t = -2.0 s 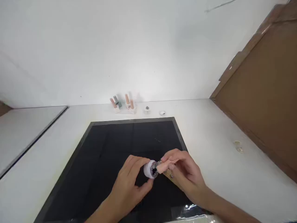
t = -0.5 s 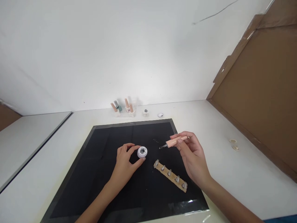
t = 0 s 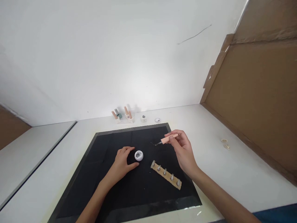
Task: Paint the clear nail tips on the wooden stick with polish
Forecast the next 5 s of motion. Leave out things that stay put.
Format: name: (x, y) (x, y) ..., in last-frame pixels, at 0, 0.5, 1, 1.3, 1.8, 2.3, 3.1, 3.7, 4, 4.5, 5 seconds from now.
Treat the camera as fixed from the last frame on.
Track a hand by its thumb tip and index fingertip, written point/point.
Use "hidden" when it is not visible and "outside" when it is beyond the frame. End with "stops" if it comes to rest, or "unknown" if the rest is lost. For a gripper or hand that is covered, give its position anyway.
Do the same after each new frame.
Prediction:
peach polish brush cap: (167, 139) (171, 138) (173, 158) (171, 161) (170, 161) (171, 160) (171, 149) (167, 132) (170, 137) (166, 141) (163, 144)
wooden stick with nail tips: (166, 175) (166, 175) (166, 175) (165, 175) (163, 175) (162, 174) (158, 162) (150, 156) (150, 157) (151, 159) (150, 161)
left hand: (136, 161)/(136, 149) (156, 201)/(151, 191) (153, 182)/(149, 172) (152, 179)/(149, 170) (154, 181)/(150, 168) (159, 174)/(161, 166) (156, 156)/(159, 155) (148, 155)/(150, 149) (147, 154)/(150, 150) (149, 156)/(152, 152) (155, 162)/(152, 154)
right hand: (171, 135)/(171, 134) (173, 132)/(174, 131) (172, 155)/(173, 151) (171, 155)/(172, 153) (171, 156)/(173, 153) (172, 156)/(174, 153) (172, 144)/(174, 142) (170, 129)/(170, 120) (170, 136)/(172, 124) (165, 137)/(167, 132) (161, 141)/(163, 136)

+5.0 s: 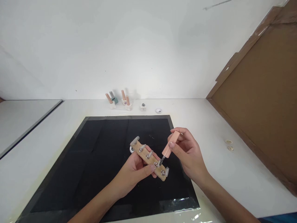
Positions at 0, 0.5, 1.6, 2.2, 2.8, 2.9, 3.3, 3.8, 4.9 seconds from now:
peach polish brush cap: (170, 144) (173, 148) (169, 148) (169, 144) (167, 145) (167, 145) (168, 148) (170, 149) (170, 152)
right hand: (169, 140)/(171, 134) (170, 148)/(174, 137) (166, 144)/(171, 136) (167, 141)/(169, 132) (169, 142)/(167, 132) (170, 145)/(169, 132) (172, 148)/(171, 139) (172, 150)/(174, 144) (174, 152)/(177, 153)

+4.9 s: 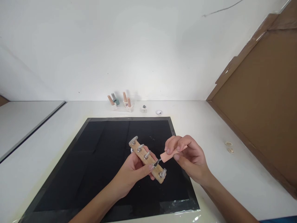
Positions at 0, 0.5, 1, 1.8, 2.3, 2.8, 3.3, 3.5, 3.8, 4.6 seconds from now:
peach polish brush cap: (171, 153) (173, 146) (173, 150) (180, 150) (176, 152) (178, 147) (176, 151) (176, 149) (181, 146) (178, 154)
wooden stick with nail tips: (148, 161) (147, 160) (148, 161) (148, 161) (150, 163) (148, 163) (150, 164) (150, 164) (151, 165) (153, 167)
left hand: (155, 164)/(151, 153) (154, 163)/(150, 153) (158, 167)/(152, 156) (158, 169)/(154, 159) (159, 170)/(156, 161) (158, 170)/(153, 160) (160, 171)/(155, 161) (160, 171)/(154, 159) (158, 170)/(154, 157) (158, 169)/(155, 158)
right hand: (175, 153)/(178, 155) (174, 143)/(176, 135) (167, 145)/(173, 141) (174, 144)/(183, 142) (169, 146)/(178, 144) (175, 139)/(182, 139) (170, 142)/(177, 143) (170, 140)/(177, 142) (179, 137)/(184, 139) (174, 149)/(183, 147)

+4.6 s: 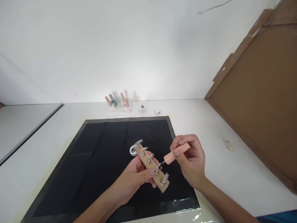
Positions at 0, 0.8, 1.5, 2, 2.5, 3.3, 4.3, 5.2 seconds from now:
white nail polish bottle: (133, 151) (133, 151) (133, 151) (133, 151) (133, 151) (137, 150) (138, 158) (137, 158)
peach polish brush cap: (176, 154) (181, 143) (181, 135) (181, 134) (175, 133) (161, 148) (152, 164) (152, 162)
wooden stick with nail tips: (151, 167) (151, 166) (164, 174) stops
left hand: (157, 170)/(154, 158) (156, 169)/(153, 156) (168, 180)/(164, 163) (151, 171)/(151, 164) (134, 158)/(136, 145) (137, 155)/(138, 145) (138, 160)/(136, 154) (136, 159)/(135, 156)
right hand: (172, 149)/(181, 146) (179, 136)/(185, 136) (181, 126)/(184, 130) (182, 126)/(184, 129) (176, 127)/(178, 125) (164, 151)/(165, 148) (153, 166)/(151, 166) (152, 164)/(151, 164)

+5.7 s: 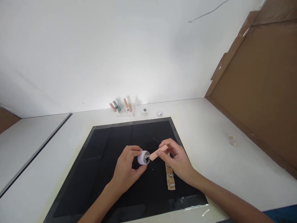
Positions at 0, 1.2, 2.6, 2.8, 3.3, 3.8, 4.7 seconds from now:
peach polish brush cap: (158, 153) (158, 151) (176, 129) (181, 135) (188, 154) (186, 156) (182, 156)
left hand: (143, 160)/(141, 156) (144, 159)/(141, 156) (140, 165)/(141, 151) (154, 186)/(153, 167) (163, 183)/(158, 164) (164, 178)/(161, 165) (177, 176)/(175, 166)
right hand: (158, 151)/(159, 149) (158, 145)/(161, 148) (180, 123)/(180, 130) (185, 129)/(185, 137) (190, 147)/(192, 155) (187, 149)/(190, 158) (183, 150)/(187, 159)

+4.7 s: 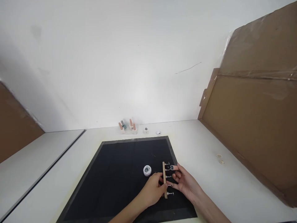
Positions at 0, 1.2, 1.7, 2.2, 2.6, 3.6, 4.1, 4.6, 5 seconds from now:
peach polish brush cap: (174, 168) (168, 147) (166, 155) (165, 156) (167, 154) (164, 156) (164, 157) (164, 158) (161, 159)
wooden stick with nail tips: (165, 180) (145, 154) (145, 154) (146, 155) (146, 155) stops
left hand: (169, 185)/(169, 178) (145, 155)/(146, 149) (147, 156)/(149, 150) (147, 158)/(149, 151) (147, 158)/(150, 151) (148, 158)/(150, 152) (148, 159)/(150, 152) (149, 159)/(151, 154) (150, 160)/(152, 155)
right hand: (174, 162)/(178, 171) (168, 145)/(170, 147) (163, 155)/(164, 155) (162, 155)/(162, 156) (163, 154)/(164, 155) (162, 154)/(163, 157) (161, 156)/(161, 158) (161, 156)/(161, 163) (159, 157)/(159, 163)

